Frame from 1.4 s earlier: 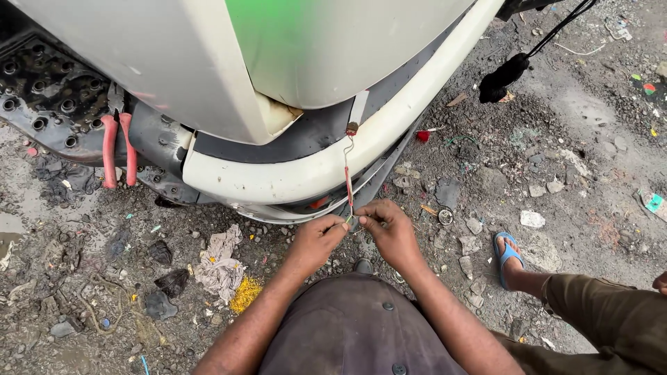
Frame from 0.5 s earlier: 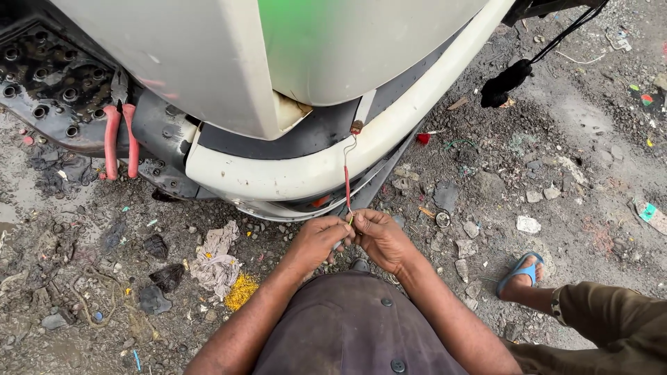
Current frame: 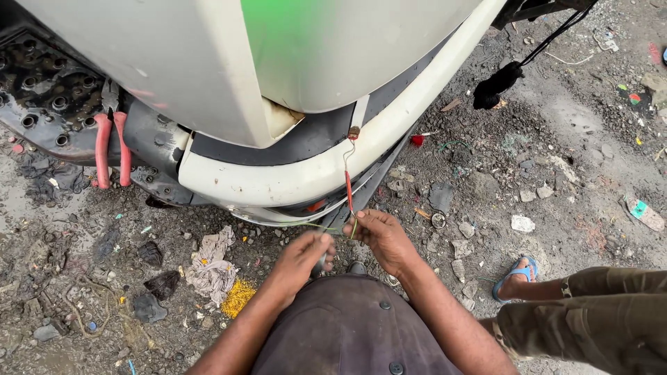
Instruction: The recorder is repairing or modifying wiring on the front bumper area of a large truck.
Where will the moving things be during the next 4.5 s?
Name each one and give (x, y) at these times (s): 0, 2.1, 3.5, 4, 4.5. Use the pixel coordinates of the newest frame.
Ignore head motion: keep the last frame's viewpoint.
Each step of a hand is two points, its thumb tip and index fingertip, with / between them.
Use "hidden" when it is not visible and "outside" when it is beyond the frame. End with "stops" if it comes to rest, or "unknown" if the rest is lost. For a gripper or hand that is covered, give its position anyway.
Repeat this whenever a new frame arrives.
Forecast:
red LED light module on wires: (349, 189) (352, 179) (364, 181) (375, 184) (379, 186)
roll of black electrical tape: (318, 268) hidden (365, 210) (378, 213) (377, 215)
thin green wire: (339, 229) (359, 218) (377, 223) (388, 216) hidden
right hand: (361, 213)/(355, 221) (365, 216)/(352, 210) (384, 207)/(378, 211) (395, 214)/(398, 211) (393, 224)/(395, 217)

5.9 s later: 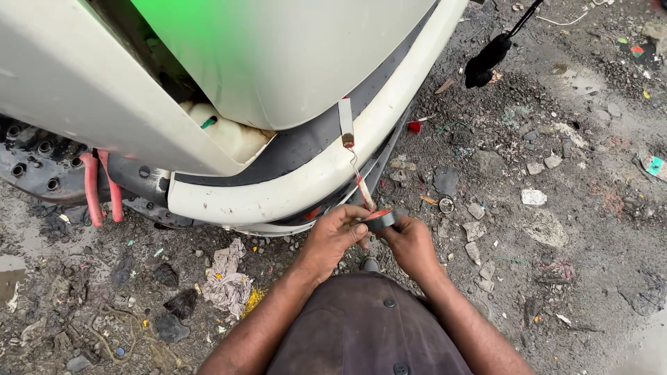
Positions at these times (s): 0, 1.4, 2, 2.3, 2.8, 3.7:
red LED light module on wires: (365, 192) (348, 198) (332, 192) (329, 194) stops
roll of black electrical tape: (379, 220) hidden hidden (337, 219) (340, 227) (333, 224)
thin green wire: hidden hidden hidden hidden (362, 252) (355, 238)
left hand: (368, 228)/(369, 215) (350, 224)/(350, 208) (325, 226)/(322, 223) (344, 231)/(333, 221) (348, 237)/(342, 240) (350, 218)/(330, 206)
right hand: (379, 225)/(377, 223) (364, 223)/(366, 212) (360, 213)/(363, 215) (352, 213)/(352, 211) (345, 212)/(343, 213) (349, 223)/(345, 225)

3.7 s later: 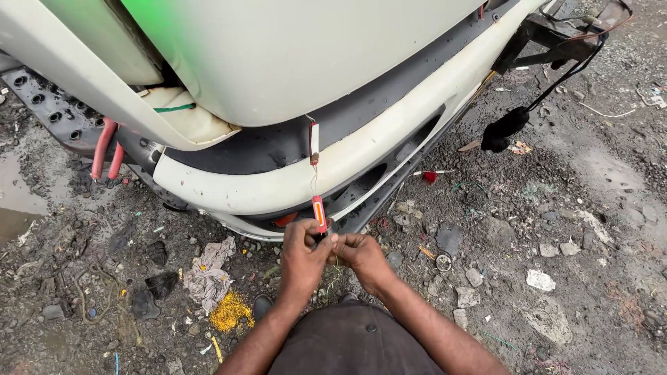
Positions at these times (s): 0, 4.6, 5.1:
red LED light module on wires: (319, 214) (287, 201) (289, 205)
right hand: (333, 244)/(329, 246) (281, 223)/(281, 225) (282, 230)/(285, 233)

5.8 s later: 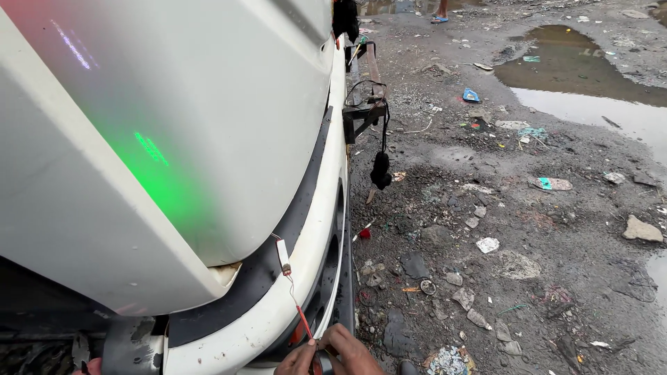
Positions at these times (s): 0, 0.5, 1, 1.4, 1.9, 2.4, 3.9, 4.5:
red LED light module on wires: (305, 324) (313, 318) (315, 316) (317, 321) (324, 315) (316, 318) (311, 304) (315, 313)
roll of black electrical tape: (324, 361) (330, 362) (336, 362) (341, 362) (348, 363) (337, 338) (331, 356) (331, 364)
thin green wire: hidden (340, 366) (339, 345) (354, 365) outside (362, 329) hidden (354, 371)
left hand: (309, 343)/(315, 345) (322, 345)/(326, 338) (326, 341)/(326, 336) (331, 343)/(327, 337) (339, 331)/(342, 337) (332, 330)/(332, 322) (325, 346)/(324, 337) (326, 354)/(325, 350)
right hand: (325, 356)/(324, 346) (339, 342)/(333, 345) (336, 349)/(331, 328) (344, 344)/(336, 339) (356, 347)/(342, 342) (356, 319)/(352, 311) (322, 331)/(329, 331) (323, 340)/(329, 341)

